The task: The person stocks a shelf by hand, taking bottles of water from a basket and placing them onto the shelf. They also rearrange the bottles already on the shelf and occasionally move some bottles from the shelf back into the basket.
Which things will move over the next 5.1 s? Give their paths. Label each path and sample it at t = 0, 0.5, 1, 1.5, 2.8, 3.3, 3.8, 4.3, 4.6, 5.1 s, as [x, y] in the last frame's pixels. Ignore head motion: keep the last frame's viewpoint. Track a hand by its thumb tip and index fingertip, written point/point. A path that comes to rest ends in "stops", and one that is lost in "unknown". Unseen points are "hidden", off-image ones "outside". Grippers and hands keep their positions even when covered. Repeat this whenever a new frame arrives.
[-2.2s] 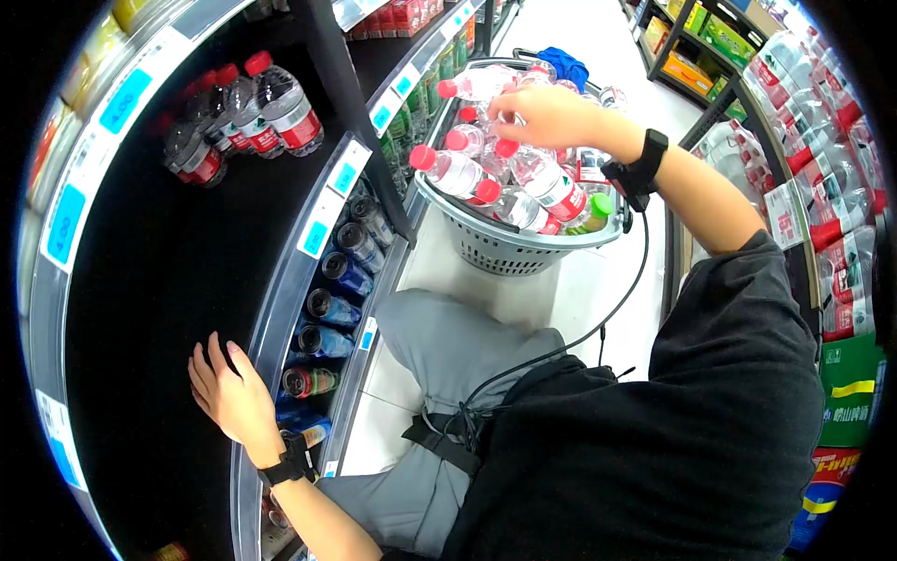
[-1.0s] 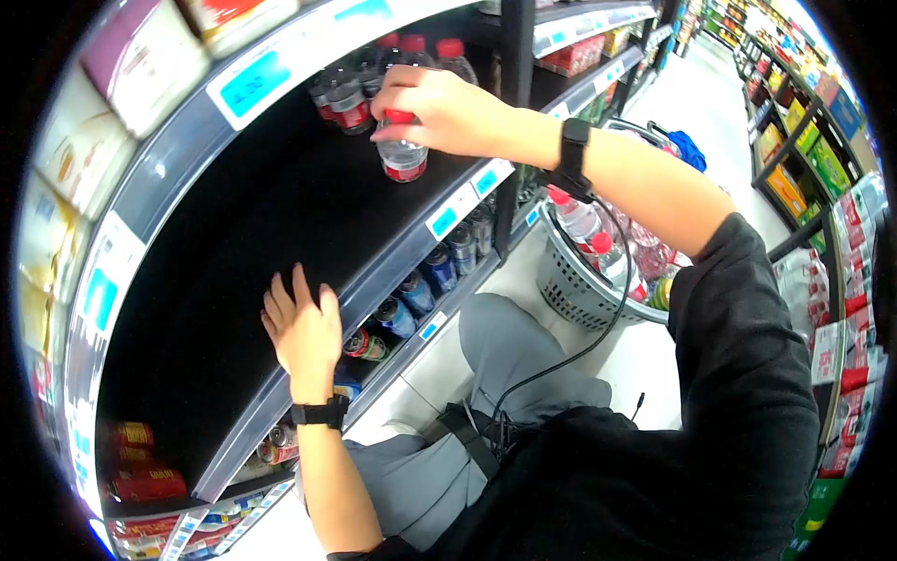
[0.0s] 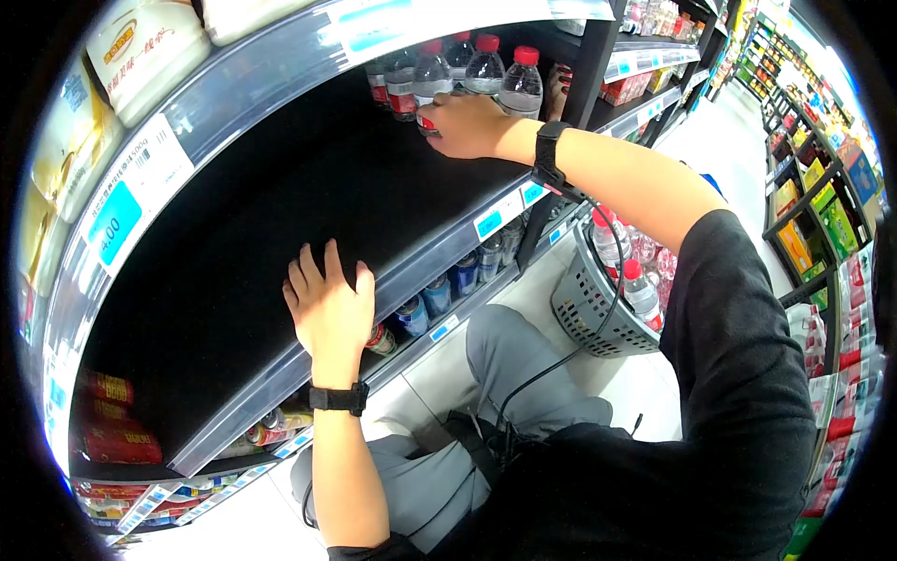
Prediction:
red-capped water bottle: [611, 244] [611, 244] [609, 234] [596, 153] [452, 107] stops
red-capped water bottle: [642, 295] [642, 295] [642, 295] [642, 295] [642, 295] [642, 295] [650, 274] [499, 136] [490, 123] [491, 123]
left hand: [353, 264]/[327, 240] [356, 265]/[326, 240] [365, 254]/[338, 229] [363, 252]/[337, 229] [362, 251]/[343, 234] [365, 249]/[346, 234] stops
right hand: [434, 134]/[428, 112] [530, 148]/[528, 132] [601, 234]/[611, 212] [602, 134]/[614, 111] [457, 95]/[439, 69] [623, 256]/[623, 233] [641, 253]/[649, 234] [506, 115]/[507, 85] [492, 85]/[491, 58] [482, 111]/[478, 53]

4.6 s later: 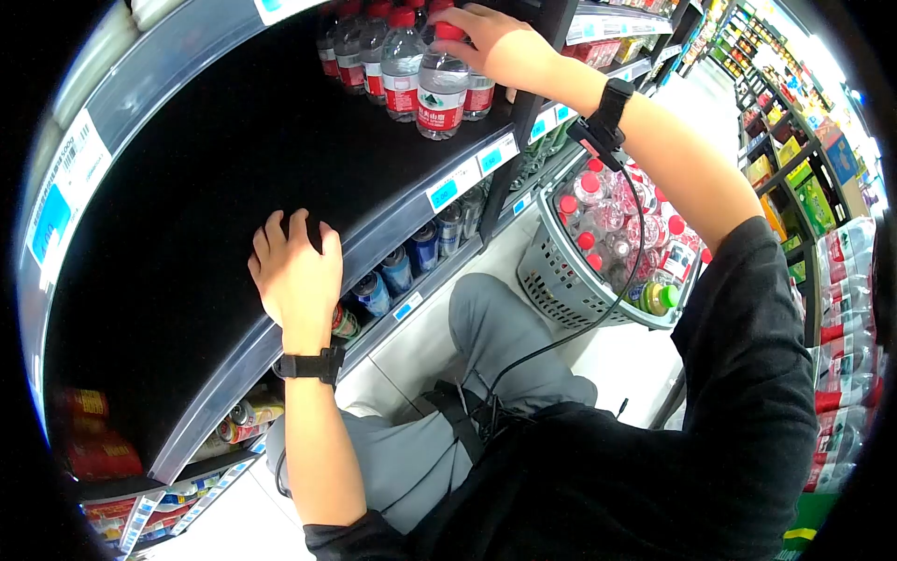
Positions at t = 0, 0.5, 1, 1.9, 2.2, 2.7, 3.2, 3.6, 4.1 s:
red-capped water bottle: hidden hidden hidden [653, 162] [517, 114] [335, 133] [332, 124] stops
left hand: [318, 225]/[298, 211] [318, 223]/[299, 211] [319, 222]/[299, 209] [322, 221]/[304, 209] [323, 221]/[304, 209] [330, 229]/[316, 214] [344, 212]/[331, 201] stops
right hand: [444, 48]/[443, 21] [432, 74]/[428, 15] [617, 151]/[623, 138] [658, 179]/[651, 139] [546, 148]/[541, 75] [341, 149]/[351, 92] [607, 181]/[598, 160] [629, 148]/[626, 122] [616, 152]/[606, 125]

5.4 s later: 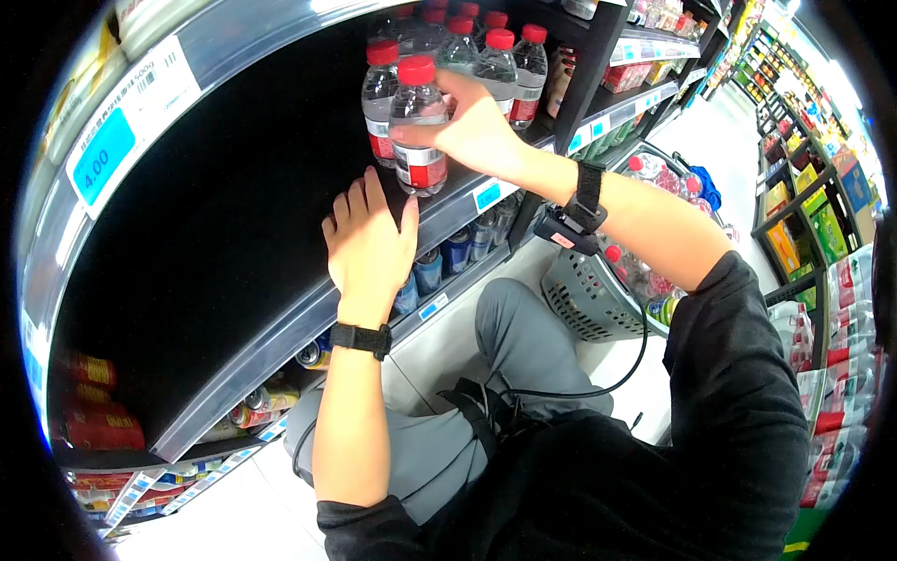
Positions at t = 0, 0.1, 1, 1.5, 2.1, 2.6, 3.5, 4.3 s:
red-capped water bottle: [380, 104] [380, 104] [378, 68] hidden hidden hidden hidden hidden
red-capped water bottle: [419, 129] [417, 127] [417, 121] [392, 69] [374, 67] [430, 60] stops
left hand: [409, 200]/[369, 170] [408, 201]/[368, 170] [444, 144]/[384, 104] [406, 87]/[355, 70] [381, 77]/[357, 64] [502, 121]/[495, 97] [610, 204]/[610, 195] [647, 240]/[654, 203]
right hand: [399, 137]/[401, 87] [414, 143]/[419, 85] [613, 285]/[610, 255] [615, 283]/[614, 259] [614, 282]/[614, 258] [612, 287]/[610, 263] [729, 243]/[740, 234] [750, 229]/[733, 226]

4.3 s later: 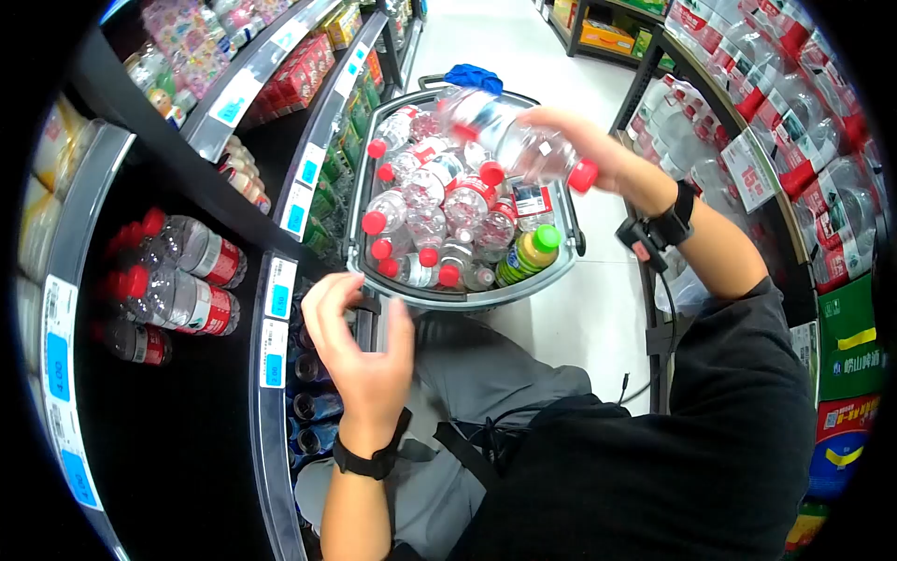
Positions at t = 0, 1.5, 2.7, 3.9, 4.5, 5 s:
red-capped water bottle: [519, 140] [145, 346] [141, 343] [141, 343] hidden hidden
red-capped water bottle: [533, 201] [525, 181] [454, 264] [197, 416] [158, 357] [158, 350]
left hand: [396, 299]/[356, 269] [155, 342]/[132, 340] [492, 306]/[468, 274] [205, 426]/[159, 407] [149, 337]/[116, 331] [138, 322]/[100, 295]
right hand: [525, 115]/[505, 128] [521, 200]/[535, 153] [474, 268]/[470, 240] [488, 292]/[476, 261] [478, 284]/[476, 265] [476, 284]/[481, 274]

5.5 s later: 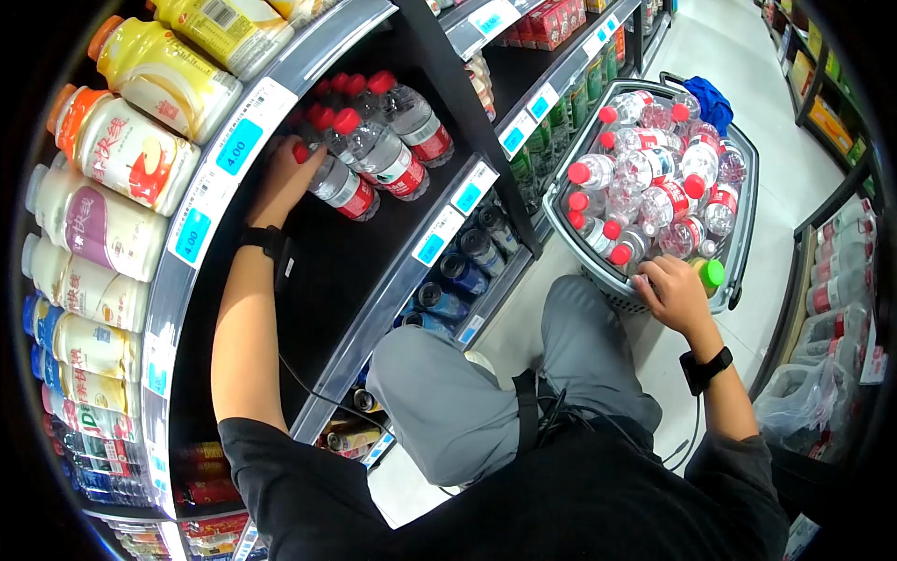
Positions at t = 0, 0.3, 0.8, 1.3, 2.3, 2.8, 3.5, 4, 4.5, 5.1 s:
red-capped water bottle: [699, 160] [699, 160] [699, 160] [699, 160] [699, 160] [698, 162] [614, 253] [345, 191] [349, 193] [357, 194]
red-capped water bottle: [720, 208] [720, 208] [720, 208] [720, 208] [720, 208] [720, 208] [720, 208] [720, 208] [720, 208] [726, 171]
left hand: [323, 144]/[302, 136] [324, 139]/[302, 139] [280, 131]/[280, 131] [285, 145]/[277, 137] [456, 206]/[447, 181] [563, 272]/[563, 265] [586, 302]/[562, 236] [394, 206]/[351, 200] [386, 196]/[356, 189] [365, 205]/[327, 201]
right hand: [638, 278]/[647, 275] [638, 277]/[650, 277] [637, 276]/[647, 274] [636, 275]/[649, 276] [638, 277]/[648, 275] [697, 202]/[695, 180] [613, 251]/[634, 206] [643, 224]/[644, 188] [729, 179]/[734, 166] [726, 176]/[732, 146]

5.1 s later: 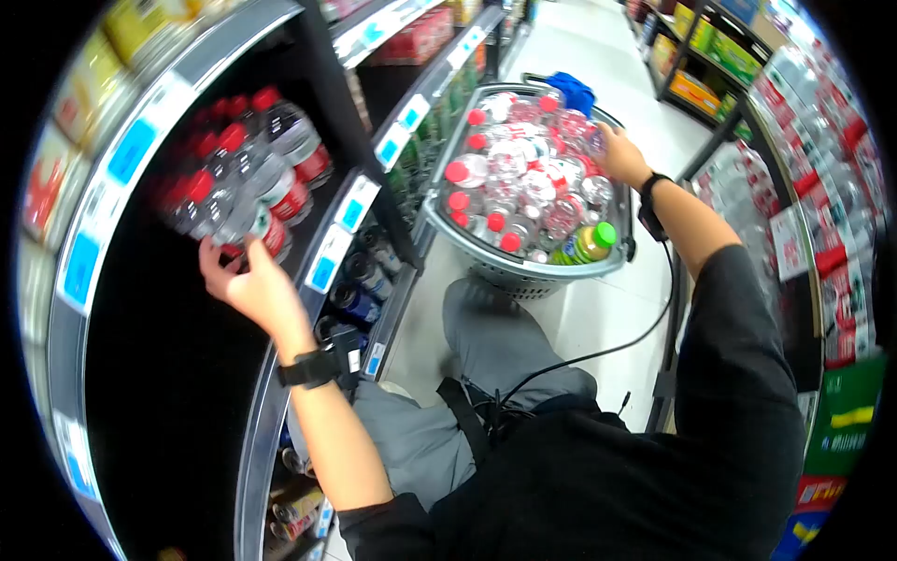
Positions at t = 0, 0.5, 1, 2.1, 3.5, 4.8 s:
red-capped water bottle: [596, 146] [622, 133] [468, 225] [200, 284] [159, 287] hidden
red-capped water bottle: hidden hidden hidden [520, 151] [202, 281] [184, 282]
left hand: [252, 229]/[212, 231] [364, 229]/[357, 216] [491, 277]/[460, 216] [219, 267]/[184, 277] [263, 274]/[196, 275] [223, 292]/[193, 294]
right hand: [597, 150]/[599, 123] [618, 136]/[627, 117] [522, 259]/[531, 223] [525, 166]/[502, 131] [409, 308]/[380, 315] [460, 173]/[455, 153]

